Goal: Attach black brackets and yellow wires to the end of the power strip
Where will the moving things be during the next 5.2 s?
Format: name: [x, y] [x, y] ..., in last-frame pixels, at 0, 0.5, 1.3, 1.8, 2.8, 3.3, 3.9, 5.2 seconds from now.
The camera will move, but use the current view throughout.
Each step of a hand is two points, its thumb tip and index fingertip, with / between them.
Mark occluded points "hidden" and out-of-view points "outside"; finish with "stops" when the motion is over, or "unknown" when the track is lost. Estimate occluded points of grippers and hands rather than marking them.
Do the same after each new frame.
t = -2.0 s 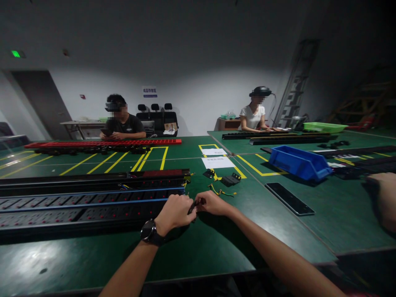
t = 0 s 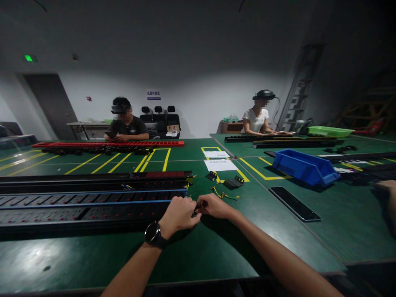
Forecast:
short yellow wire: [217, 191] [217, 191] [217, 191] [216, 189] [213, 189] [196, 190] [195, 192] [226, 183]
left hand: [199, 214]/[192, 210] [201, 212]/[193, 210] [195, 197]/[187, 205] [182, 189]/[178, 197] [185, 191]/[182, 200] [190, 194]/[193, 188] [192, 194]/[194, 192] [189, 193]/[189, 195]
right hand: [199, 211]/[198, 209] [201, 210]/[198, 209] [222, 182]/[219, 180] [222, 183]/[220, 183] [214, 188]/[212, 189] [198, 192]/[195, 192] [197, 192]/[195, 191] [227, 180]/[227, 182]

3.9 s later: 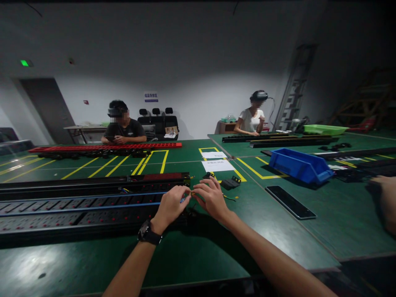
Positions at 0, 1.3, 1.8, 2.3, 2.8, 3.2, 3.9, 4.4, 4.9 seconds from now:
short yellow wire: [191, 194] [223, 184] [224, 184] stops
short yellow wire: [231, 199] [231, 199] [219, 191] [204, 193] [187, 193] [186, 195] stops
right hand: [194, 194]/[192, 193] [224, 181]/[224, 183] [225, 195]/[220, 195] [209, 193]/[204, 192] [196, 195]/[190, 190] [195, 197]/[189, 192] [195, 196]/[192, 195] [193, 197]/[191, 197] [193, 196]/[193, 199]

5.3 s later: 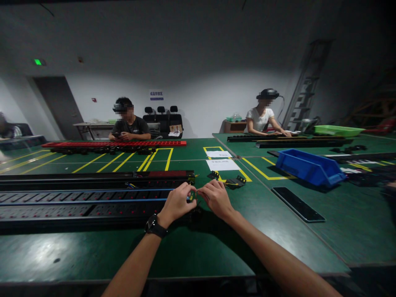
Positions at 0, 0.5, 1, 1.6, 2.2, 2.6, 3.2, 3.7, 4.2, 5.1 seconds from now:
short yellow wire: [193, 194] [193, 194] [194, 194] [194, 194] [193, 191] [189, 182] [190, 185] [190, 187] [189, 189] [194, 194]
left hand: [193, 200]/[196, 193] [193, 198]/[194, 190] [193, 199]/[194, 192] [195, 202]/[196, 195] [192, 195]/[193, 196] [185, 187]/[184, 190] [190, 190]/[187, 192] [190, 192]/[187, 193] [191, 193]/[190, 196] [191, 194]/[193, 191]
right hand: [199, 192]/[198, 193] [198, 194]/[198, 195] [198, 194]/[198, 195] [199, 192]/[199, 194] [202, 192]/[195, 187] [209, 184]/[207, 176] [205, 191]/[202, 186] [205, 192]/[202, 187] [205, 194]/[202, 190] [207, 199]/[206, 197]

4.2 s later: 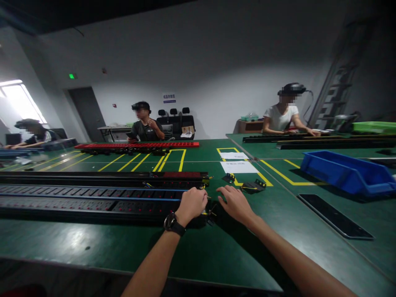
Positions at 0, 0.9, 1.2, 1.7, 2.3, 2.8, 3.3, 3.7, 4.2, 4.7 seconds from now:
right hand: [221, 196]/[217, 192] [223, 201]/[222, 200] [223, 202]/[221, 199] [223, 201]/[221, 198] [223, 200]/[221, 198] [223, 201]/[221, 199] [222, 202]/[221, 198] [254, 177]/[248, 175] [267, 184]/[260, 179] [266, 184]/[274, 176]

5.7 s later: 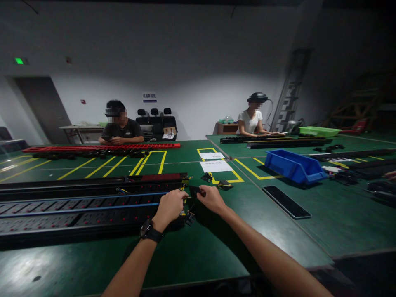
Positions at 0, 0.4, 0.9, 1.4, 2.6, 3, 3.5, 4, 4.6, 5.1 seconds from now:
black plastic bracket: [196, 191] [194, 200] [192, 201] stops
short yellow wire: [187, 196] [184, 190] stops
right hand: [199, 193]/[198, 196] [198, 207]/[188, 194] [198, 207]/[185, 192] [197, 197]/[193, 189] [199, 196]/[195, 193] stops

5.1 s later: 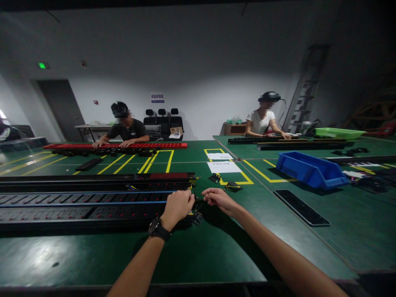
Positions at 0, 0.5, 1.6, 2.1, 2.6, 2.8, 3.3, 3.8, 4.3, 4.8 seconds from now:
short yellow wire: [233, 186] [233, 186] [228, 188] [226, 185] [223, 179] [222, 178] [221, 178] [212, 181] [197, 188] [196, 191]
right hand: [205, 197]/[203, 195] [204, 198]/[202, 195] [233, 186]/[229, 183] [231, 183]/[229, 184] [231, 182]/[224, 176] [230, 182]/[223, 177] [228, 180]/[222, 176] [218, 182]/[211, 181] [206, 191]/[197, 187] [202, 194]/[198, 193]

